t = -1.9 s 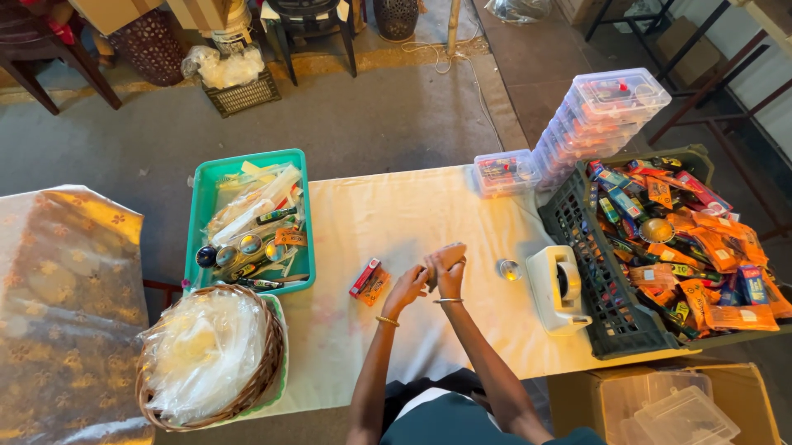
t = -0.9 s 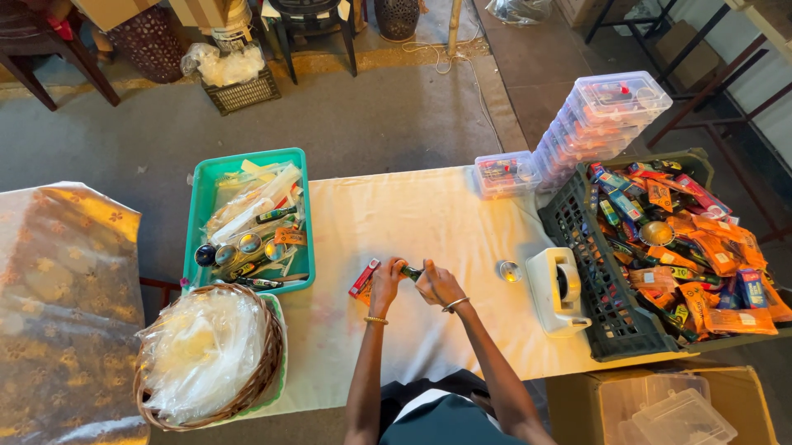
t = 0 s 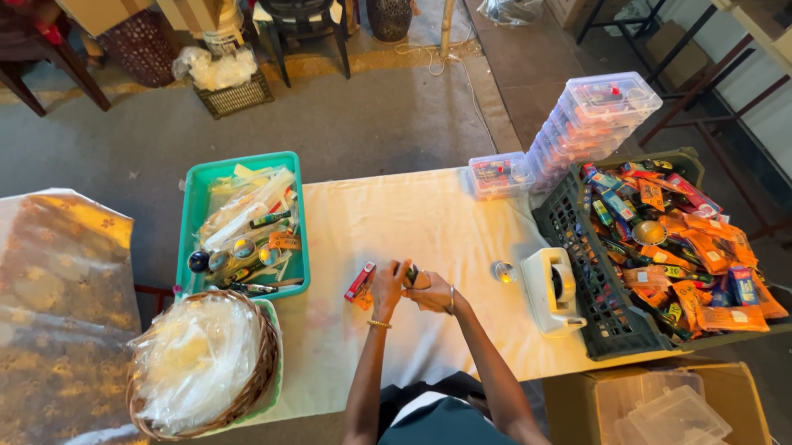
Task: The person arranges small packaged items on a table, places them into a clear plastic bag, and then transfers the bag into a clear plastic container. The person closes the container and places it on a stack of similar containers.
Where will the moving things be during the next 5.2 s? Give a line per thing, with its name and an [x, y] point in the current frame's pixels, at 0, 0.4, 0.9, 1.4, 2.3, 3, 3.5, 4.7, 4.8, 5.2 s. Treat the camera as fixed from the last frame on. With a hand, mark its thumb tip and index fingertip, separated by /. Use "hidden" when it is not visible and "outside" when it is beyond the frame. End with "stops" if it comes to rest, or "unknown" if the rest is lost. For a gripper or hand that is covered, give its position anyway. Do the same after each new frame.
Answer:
brown cloth: [412, 278] [412, 279] [416, 279] [418, 278] [436, 280] [441, 262] [414, 268] [425, 283] [424, 283] [433, 277]
left hand: [408, 261]/[401, 272] [411, 266]/[405, 273] [399, 258]/[397, 267] [415, 264]/[413, 267] [398, 254]/[407, 250] [398, 257]/[412, 262] [421, 275]/[417, 271] [410, 271]/[411, 276] [412, 276]/[411, 276] [402, 266]/[400, 262]
right hand: [403, 295]/[411, 290] [412, 286]/[421, 275] [416, 280]/[420, 268] [414, 283]/[420, 272] [445, 257]/[446, 260] [430, 264]/[445, 247] [419, 269]/[414, 259] [428, 268]/[432, 276] [425, 269]/[429, 275] [449, 259]/[430, 265]

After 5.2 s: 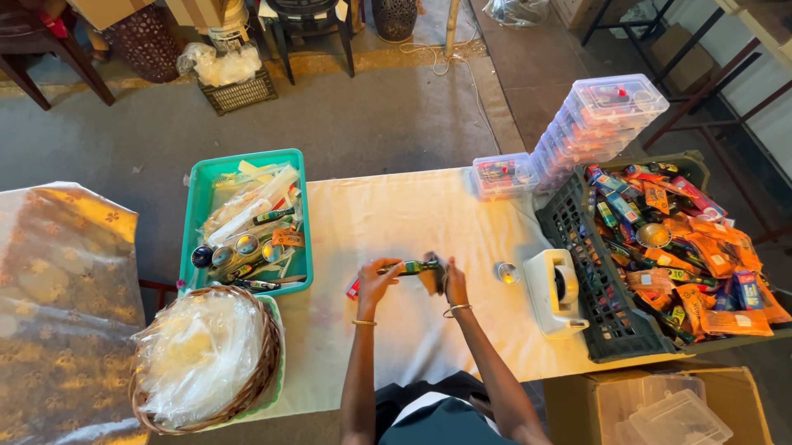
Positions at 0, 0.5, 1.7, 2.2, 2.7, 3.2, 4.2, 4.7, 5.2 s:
brown cloth: [432, 274] [426, 273] [445, 265] [436, 269] [441, 260] [422, 286] [416, 293] [416, 283] [456, 275]
dark green and black tube: [410, 267] [407, 275] [431, 277] [433, 265] [438, 278] [430, 276] [406, 280] [399, 270] [403, 269]
left hand: [401, 264]/[400, 259] [413, 279]/[409, 268] [422, 272]/[427, 285] [425, 278]/[424, 260] [432, 278]/[436, 291] [416, 259]/[414, 242] [404, 268]/[407, 261] [395, 263]/[393, 265] [380, 265]/[382, 261]
right hand: [448, 257]/[429, 263] [441, 261]/[433, 274] [443, 259]/[437, 254] [446, 267]/[437, 257] [451, 257]/[439, 256] [437, 263]/[433, 274] [412, 275]/[411, 284] [407, 287]/[419, 272] [466, 259]/[464, 268]

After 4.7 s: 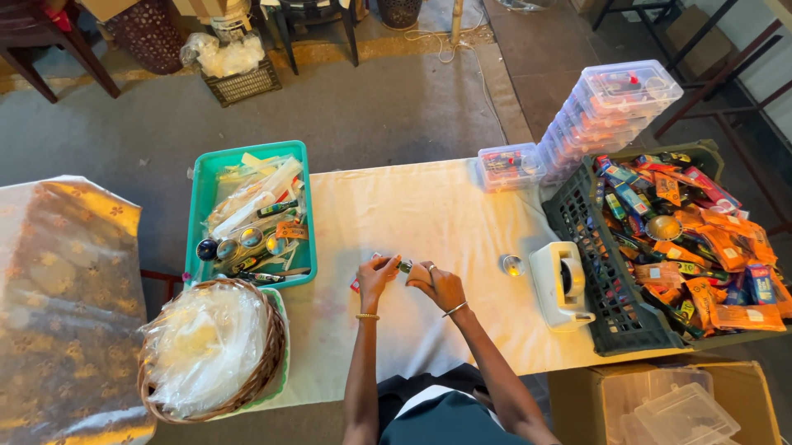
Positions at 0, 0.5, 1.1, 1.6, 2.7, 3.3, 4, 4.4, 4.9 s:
brown cloth: [418, 277] [459, 268] [507, 279] [432, 268] [422, 268] [422, 263] [425, 264] [430, 261] [432, 250]
dark green and black tube: [400, 265] [404, 263] [360, 271] stops
small round metal tin: [511, 263] [511, 263] [460, 266] [420, 269] [419, 255] [417, 272] [420, 271] [426, 260] [428, 261]
left hand: [397, 257]/[395, 258] [382, 258]/[384, 254] [358, 280]/[351, 274] [420, 268]/[422, 260] [407, 255]/[416, 250] [412, 256]/[425, 256] [421, 262]/[428, 256] [431, 262]/[432, 246] [432, 268]/[435, 259]
right hand: [409, 281]/[421, 265] [469, 252]/[466, 261] [480, 285]/[495, 265] [425, 270]/[428, 255] [424, 269]/[426, 261] [422, 268]/[421, 259] [428, 263]/[421, 247] [432, 269]/[435, 252] [441, 243]/[425, 249]

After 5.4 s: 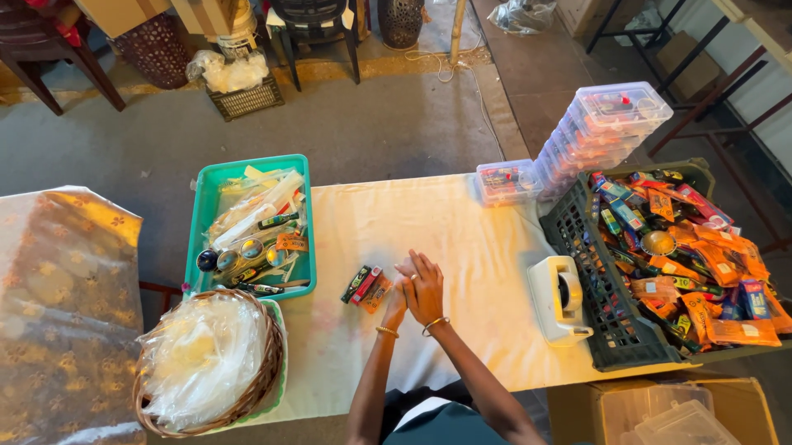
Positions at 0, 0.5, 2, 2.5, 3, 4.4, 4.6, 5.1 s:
brown cloth: [406, 267] [429, 265] [433, 263] [425, 273] [421, 272] [430, 270] [442, 273] [414, 268]
small round metal tin: [426, 273] [427, 277] [431, 275] [420, 286] [418, 287] [425, 289] stops
left hand: [408, 272]/[416, 267] [434, 284]/[427, 269] [428, 280]/[430, 266] [428, 288]/[427, 281] [430, 290]/[425, 282] [428, 295]/[433, 284] [427, 285]/[427, 269] [414, 276]/[417, 270]
right hand: [407, 277]/[404, 258] [442, 253]/[425, 255] [451, 256]/[434, 255] [430, 266]/[422, 260] [430, 262]/[426, 260] [434, 257]/[431, 268] [448, 261]/[436, 264] [422, 273]/[419, 253]

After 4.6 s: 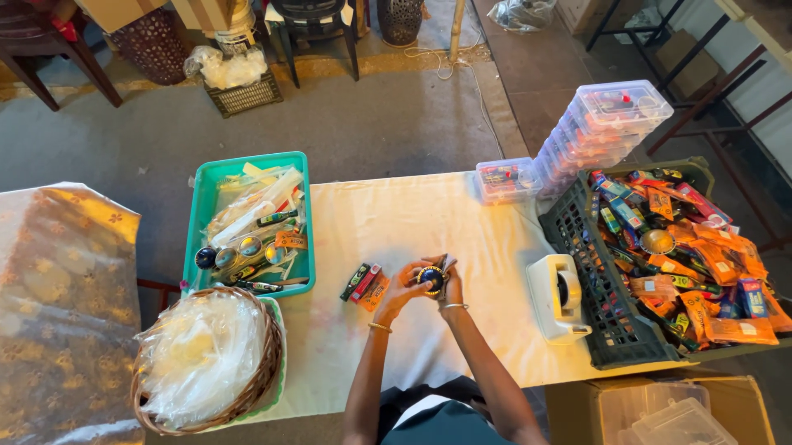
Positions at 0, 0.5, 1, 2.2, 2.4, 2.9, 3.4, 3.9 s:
brown cloth: [445, 268] [418, 263] [431, 268] [412, 288] [419, 283] [431, 274] [426, 282] [419, 303]
small round metal tin: [431, 278] [428, 279] [426, 280] [416, 289] [414, 290] [426, 279] [417, 281] [411, 316]
left hand: [430, 281]/[430, 265] [417, 272]/[420, 266] [436, 287]/[437, 282] [424, 277]/[427, 273] [426, 285]/[432, 279] [426, 294]/[429, 269] [422, 291]/[415, 269] [419, 328]/[410, 310]
right hand: [452, 256]/[439, 259] [426, 268]/[423, 248] [442, 258]/[428, 258] [407, 288]/[408, 261] [417, 275]/[410, 264] [444, 261]/[421, 261] [423, 271]/[418, 264] [417, 301]/[418, 296]

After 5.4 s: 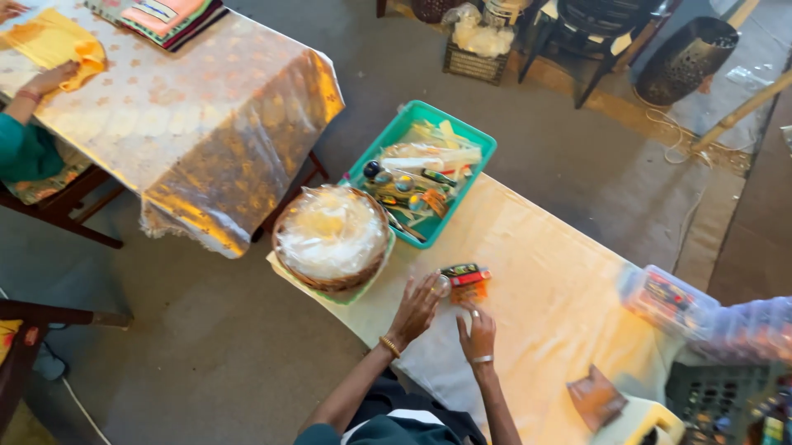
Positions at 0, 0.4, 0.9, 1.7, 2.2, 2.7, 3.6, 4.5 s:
clear plastic bag: hidden hidden hidden [451, 259] [513, 279] [485, 293] [505, 289] [487, 288]
left hand: [430, 305]/[440, 281] [371, 234]/[362, 210] [375, 243]/[371, 221] [366, 237]/[361, 219] [487, 264]/[483, 255] [487, 268]/[482, 272] [475, 287]/[475, 278] [472, 266]/[471, 254]
right hand: [458, 315]/[465, 303] [388, 226]/[395, 218] [380, 225]/[386, 223] [497, 263]/[497, 264] [545, 312]/[540, 313] [503, 303]/[526, 288] [534, 304]/[539, 306] [526, 303]/[512, 291]

